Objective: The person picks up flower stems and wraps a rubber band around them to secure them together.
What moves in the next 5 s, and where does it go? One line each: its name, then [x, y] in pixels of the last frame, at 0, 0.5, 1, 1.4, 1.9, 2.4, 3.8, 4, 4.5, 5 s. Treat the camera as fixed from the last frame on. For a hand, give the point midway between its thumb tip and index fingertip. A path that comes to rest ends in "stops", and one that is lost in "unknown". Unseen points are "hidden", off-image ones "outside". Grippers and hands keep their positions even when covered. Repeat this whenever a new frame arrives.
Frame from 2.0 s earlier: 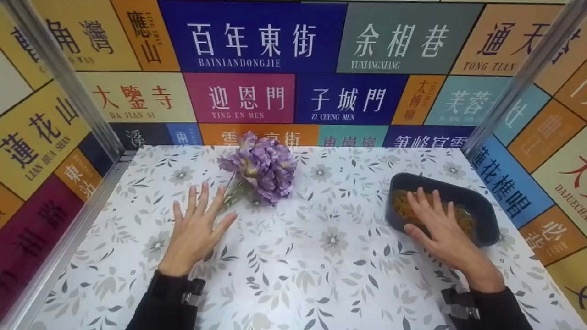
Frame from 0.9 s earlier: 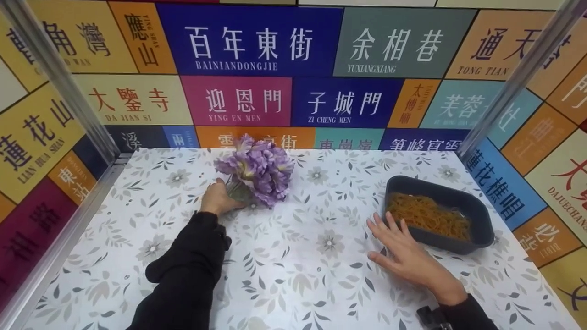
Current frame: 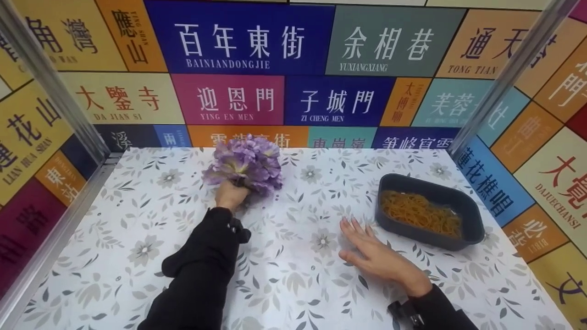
bunch of purple flowers: [242, 171] [230, 174] [230, 184] [249, 195] [254, 188] stops
left hand: [253, 186] [255, 180] [262, 185] [286, 197] [296, 196] [290, 197] stops
right hand: [348, 233] [337, 230] [316, 223] [314, 235] [324, 238] [325, 243] [325, 255] [348, 230] [422, 195] [423, 201]

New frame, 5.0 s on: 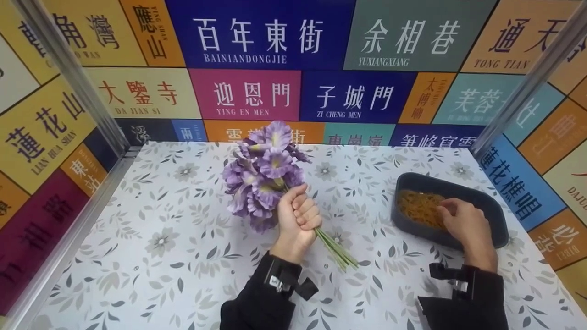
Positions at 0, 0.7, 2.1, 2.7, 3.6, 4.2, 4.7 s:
bunch of purple flowers: [272, 185] [274, 185] [273, 185] [272, 185] [253, 184] [264, 185] [276, 187]
tan rubber band: hidden hidden hidden [430, 190] [360, 249] [348, 242] [349, 245]
left hand: [305, 192] [307, 193] [306, 193] [305, 192] [286, 186] [296, 189] [308, 193]
right hand: [444, 202] [437, 206] [439, 207] [444, 180] [371, 231] [360, 223] [350, 221]

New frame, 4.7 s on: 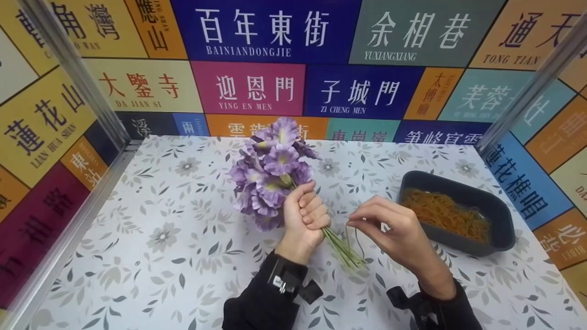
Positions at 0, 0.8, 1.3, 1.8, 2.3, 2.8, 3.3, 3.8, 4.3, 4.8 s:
bunch of purple flowers: [280, 183] [283, 184] [283, 183] [258, 182] [252, 181] [239, 184] [258, 183] [285, 184] [277, 185] [235, 185]
tan rubber band: [354, 243] [340, 227] [337, 226] [320, 231] [321, 228] [311, 241] [337, 234] [360, 224] [344, 230] [315, 230]
left hand: [313, 189] [316, 192] [314, 191] [292, 185] [285, 182] [276, 183] [299, 189] [320, 196] [313, 195] [273, 184]
right hand: [356, 219] [342, 202] [338, 204] [322, 231] [328, 233] [309, 271] [346, 233] [374, 194] [347, 205] [317, 243]

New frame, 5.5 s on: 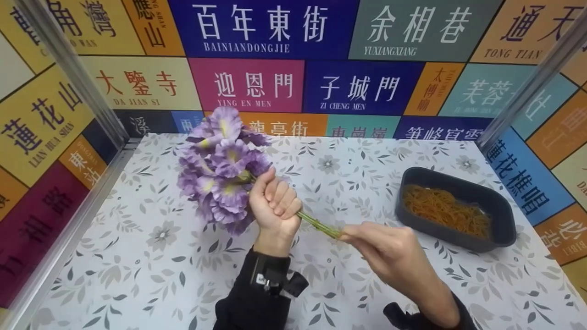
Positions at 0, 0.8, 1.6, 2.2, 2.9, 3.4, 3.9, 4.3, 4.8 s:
bunch of purple flowers: [236, 178] [269, 178] [227, 183] [230, 180] [236, 177] [235, 177] [231, 179] stops
tan rubber band: [336, 234] [343, 232] [316, 230] [320, 228] [335, 231] stops
left hand: [276, 180] [306, 190] [271, 185] [277, 185] [281, 184] [279, 184] stops
right hand: [344, 234] [349, 203] [307, 254] [322, 247] [353, 229] [363, 235] [366, 238] [366, 235] [366, 229]

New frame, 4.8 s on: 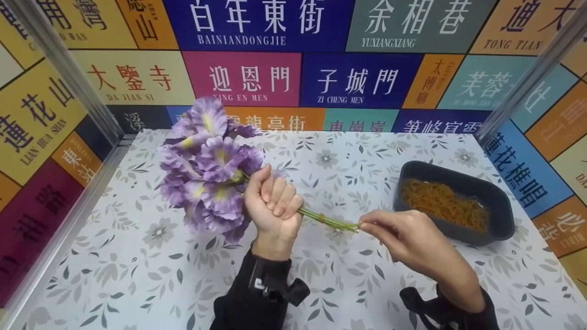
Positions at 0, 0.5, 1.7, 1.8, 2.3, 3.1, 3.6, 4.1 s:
bunch of purple flowers: [225, 177] [231, 175] [249, 174] [249, 175] [253, 175] [259, 176] [278, 167] [313, 154]
left hand: [272, 179] [273, 179] [290, 182] [289, 182] [291, 180] [298, 182] [309, 179] [341, 186]
right hand: [365, 224] [364, 228] [338, 223] [339, 226] [351, 213] [335, 235] [327, 244] [328, 240]

